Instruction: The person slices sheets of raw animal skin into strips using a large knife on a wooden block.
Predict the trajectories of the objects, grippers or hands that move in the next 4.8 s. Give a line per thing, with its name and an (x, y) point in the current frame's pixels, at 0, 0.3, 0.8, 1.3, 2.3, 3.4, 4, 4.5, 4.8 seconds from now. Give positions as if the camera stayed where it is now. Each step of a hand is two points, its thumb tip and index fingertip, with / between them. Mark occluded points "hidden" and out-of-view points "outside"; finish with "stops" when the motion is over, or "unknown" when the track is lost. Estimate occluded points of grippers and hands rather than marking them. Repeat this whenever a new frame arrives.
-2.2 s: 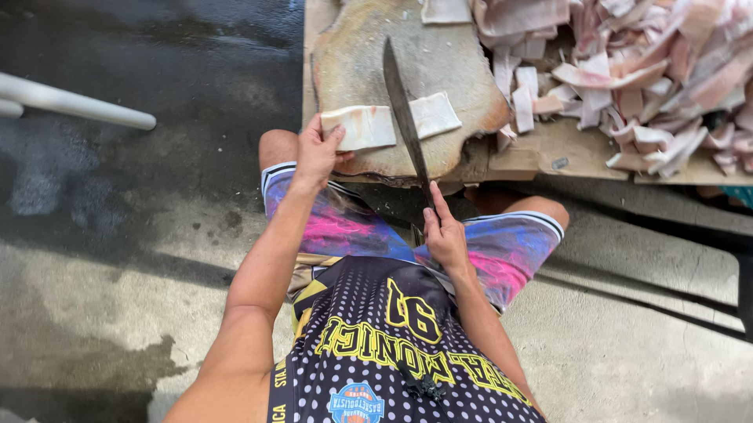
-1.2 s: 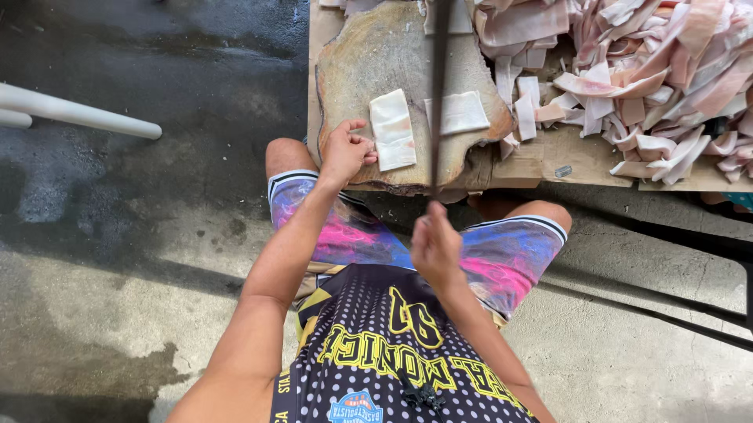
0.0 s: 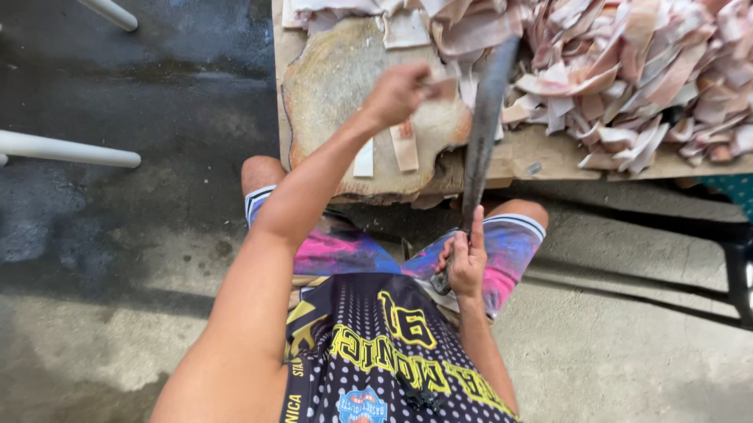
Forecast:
large machete knife: (480, 147) (354, 158) (401, 123) (372, 142) (436, 147) (432, 140) (432, 133) (435, 136) (435, 139)
long rectangular white skin piece: (364, 156) (364, 156) (399, 125) (404, 113) hidden hidden hidden hidden hidden
skin strip with red stamp: (404, 145) (404, 145) (421, 133) (423, 125) hidden hidden hidden hidden hidden
small rectangular white skin piece: (439, 89) (289, 92) (368, 160) (368, 160) (391, 108) hidden hidden hidden hidden
folded cream skin flap: (406, 29) (406, 29) (406, 29) (406, 29) (406, 29) (406, 29) (398, 13) (390, 15) (390, 18)
left hand: (438, 91)/(432, 94) (290, 103)/(286, 103) (345, 139)/(344, 129) (325, 154)/(326, 146) (383, 132)/(373, 111) (374, 64)/(376, 67) (388, 19)/(386, 22) (383, 8)/(384, 12) (374, 19)/(374, 20)
right hand: (457, 237)/(480, 208) (395, 252)/(398, 221) (418, 224)/(425, 191) (396, 221)/(403, 187) (438, 234)/(451, 205) (439, 213)/(450, 189) stops

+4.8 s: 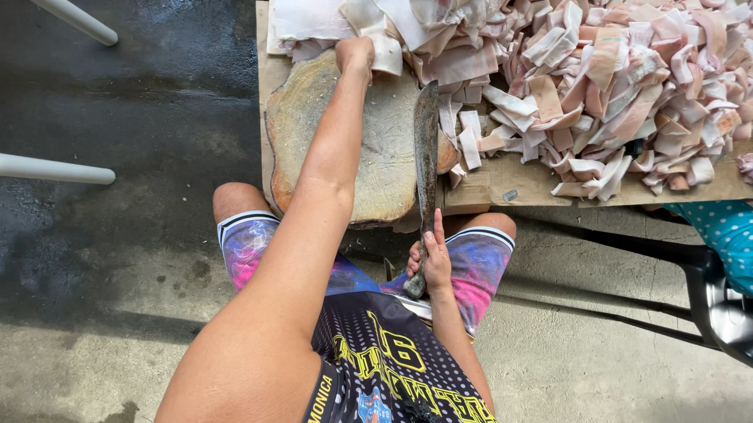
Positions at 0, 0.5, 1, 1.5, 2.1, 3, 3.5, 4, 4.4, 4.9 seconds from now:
large machete knife: (426, 165) (431, 168) (424, 161) (429, 150) (416, 119) (455, 154) (443, 169) (439, 172) (451, 203) (453, 177)
folded cream skin flap: (384, 49) (381, 45) (381, 50) (392, 57) (370, 44) (364, 22) (367, 37) (373, 50) stops
large skin sheet with red patches: hidden hidden hidden hidden outside outside outside (447, 39) (436, 98) (359, 184)
left hand: (366, 45)/(366, 46) (363, 38)/(369, 42) (370, 52)/(377, 47) (384, 35)/(384, 37) (378, 67)/(384, 63) (380, 32)/(385, 35) (368, 50)/(356, 23) unknown
right hand: (428, 233)/(439, 210) (432, 235)/(443, 211) (424, 236)/(437, 211) (423, 238)/(438, 211) (430, 217)/(439, 185) (446, 243)/(462, 216) (439, 248)/(454, 221) (437, 244)/(450, 220) (444, 248)/(457, 227) (442, 252)/(459, 226)

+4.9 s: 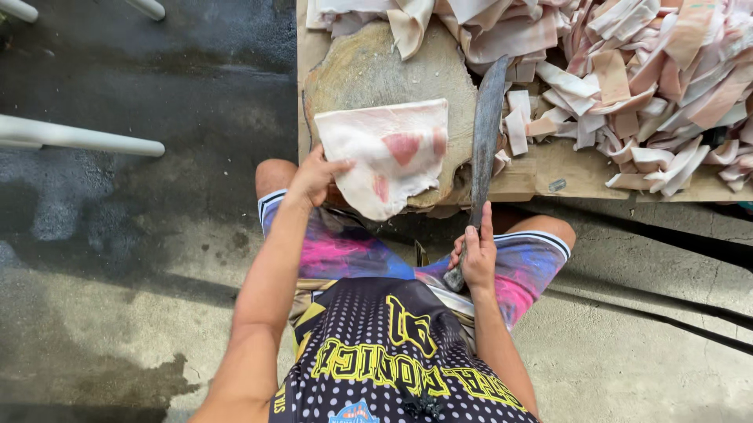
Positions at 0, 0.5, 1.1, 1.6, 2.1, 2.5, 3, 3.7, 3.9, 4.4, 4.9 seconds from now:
large machete knife: (484, 150) (455, 152) (453, 137) (416, 147) (417, 137) (574, 144) (423, 136) (455, 128) (413, 139) (430, 123) (505, 136)
large skin sheet with red patches: (386, 153) (377, 154) (381, 162) (375, 158) (377, 164) (380, 159) (371, 160) (359, 157) (358, 155) (383, 163) (379, 154)
long pink-white skin strip: hidden hidden hidden hidden hidden hidden hidden (421, 124) (421, 124) (461, 133) (460, 150)
left hand: (353, 157)/(351, 140) (338, 144)/(335, 129) (352, 167)/(348, 149) (342, 145)/(340, 140) (341, 139)/(336, 134) (339, 137)/(337, 132) (331, 142)/(327, 133) (317, 140)/(315, 134) (317, 137)/(313, 131) (350, 134)/(347, 128) (338, 133)/(335, 126)
right hand: (468, 228)/(488, 203) (451, 235)/(466, 207) (450, 233)/(463, 202) (429, 232)/(435, 204) (427, 216)/(434, 186) (468, 251)/(486, 238) (438, 225)/(444, 196) (445, 233)/(459, 207) (428, 233)/(433, 207) (440, 228)/(450, 200) (467, 253)/(491, 227)

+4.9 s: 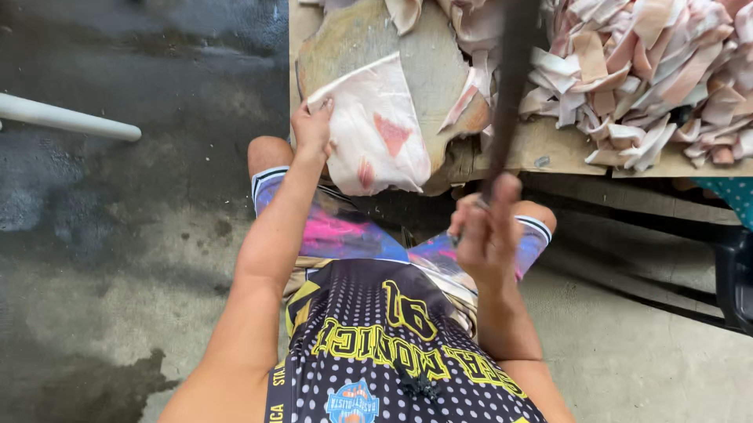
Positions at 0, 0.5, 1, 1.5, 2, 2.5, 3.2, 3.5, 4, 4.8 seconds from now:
large machete knife: (509, 94) (397, 107) (391, 116) (466, 100) (425, 101) (444, 96) (504, 91) (417, 101) (517, 88) (422, 88)
large skin sheet with red patches: (374, 129) (360, 134) (365, 144) (349, 132) (346, 126) (336, 122) (391, 145) (384, 138) stops
long pink-white skin strip: hidden hidden hidden (397, 98) (419, 91) (518, 82) stops
left hand: (332, 109)/(329, 102) (325, 106)/(320, 96) (329, 114)/(324, 101) (313, 102)/(306, 89) (304, 97)/(297, 83) (302, 95)/(290, 76) (398, 121)/(403, 94) (340, 151)/(319, 136) (336, 131)/(337, 114) (356, 121)/(355, 104)
right hand: (468, 218)/(495, 187) (416, 197)/(421, 169) (410, 191)/(414, 161) (438, 218)/(453, 195) (441, 201)/(446, 174) (439, 222)/(452, 193) (482, 199)/(500, 170) (443, 198)/(448, 169) (487, 219)/(513, 192) (440, 199)/(450, 168)

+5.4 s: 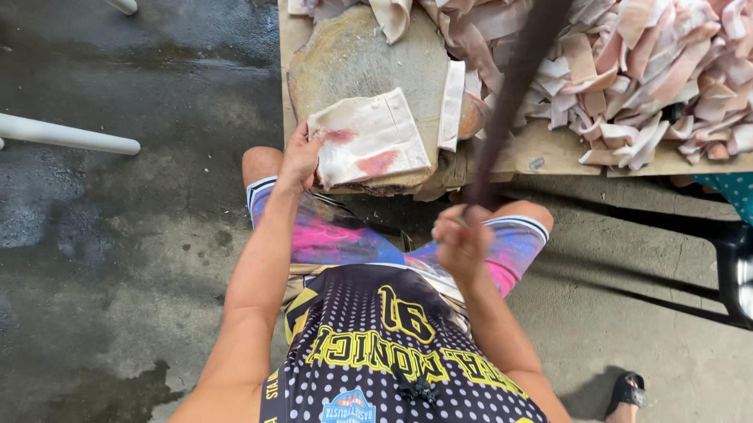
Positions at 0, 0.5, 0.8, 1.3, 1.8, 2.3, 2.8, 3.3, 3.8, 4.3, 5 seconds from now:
large machete knife: (514, 94) (419, 95) (389, 120) (380, 110) (416, 123) (378, 118) (383, 112) (411, 94) (415, 95) (373, 110) (351, 104)
large skin sheet with red patches: (369, 139) (368, 141) (370, 144) (360, 134) (360, 144) (363, 143) (366, 134) (367, 134) (367, 132) (354, 126) (356, 119)
straight white skin strip: hidden hidden hidden hidden (428, 125) (418, 111) stops
left hand: (327, 129)/(328, 114) (336, 129)/(339, 115) (333, 132)/(334, 119) (328, 131)/(329, 120) (348, 162)/(339, 151) (344, 159)/(345, 158) (339, 142)/(338, 141) (348, 138)/(348, 139) (348, 136)/(350, 135) (346, 138)/(349, 135) (340, 135)/(342, 136)
right hand: (452, 226)/(452, 211) (430, 200)/(439, 169) (408, 205)/(414, 173) (405, 207)/(410, 179) (429, 190)/(437, 160) (398, 207)/(403, 176) (406, 208)/(411, 180) (424, 201)/(433, 171) (431, 217)/(444, 184) (401, 211)/(404, 180) (390, 208)/(389, 179)

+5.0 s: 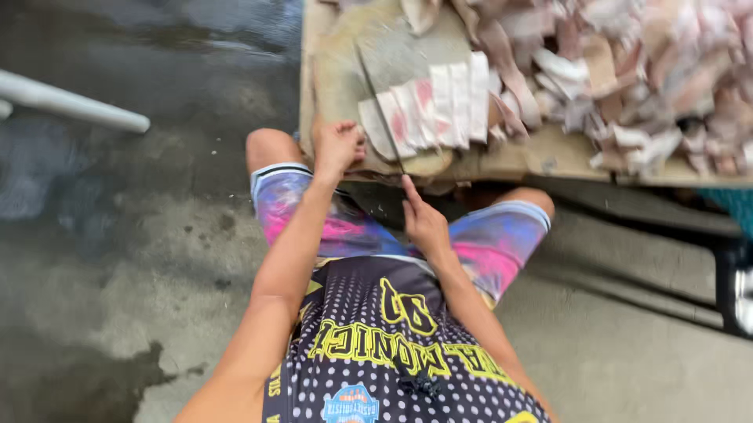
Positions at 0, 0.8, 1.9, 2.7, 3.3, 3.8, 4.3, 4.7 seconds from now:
large machete knife: (380, 112) (385, 134) (504, 159) (468, 147) (458, 149) (457, 127) (454, 127) (465, 146)
large skin sheet with red patches: (381, 127) (411, 172) hidden hidden hidden hidden hidden hidden
bunch of skin strips: hidden (443, 136) (407, 158) (413, 137) (668, 108) stops
floppy pink skin sheet: hidden hidden hidden outside outside outside (468, 56) (430, 121)
left hand: (364, 141)/(366, 142) (404, 167)/(408, 166) (406, 184)/(434, 150) (416, 148)/(422, 126) (537, 64)/(536, 63) unknown
right hand: (405, 215)/(408, 187) (410, 233)/(416, 207) (487, 229)/(506, 205) (467, 220)/(476, 196) (463, 211)/(470, 187) (463, 200)/(471, 179) (462, 195)/(470, 173) (468, 197)/(476, 175)

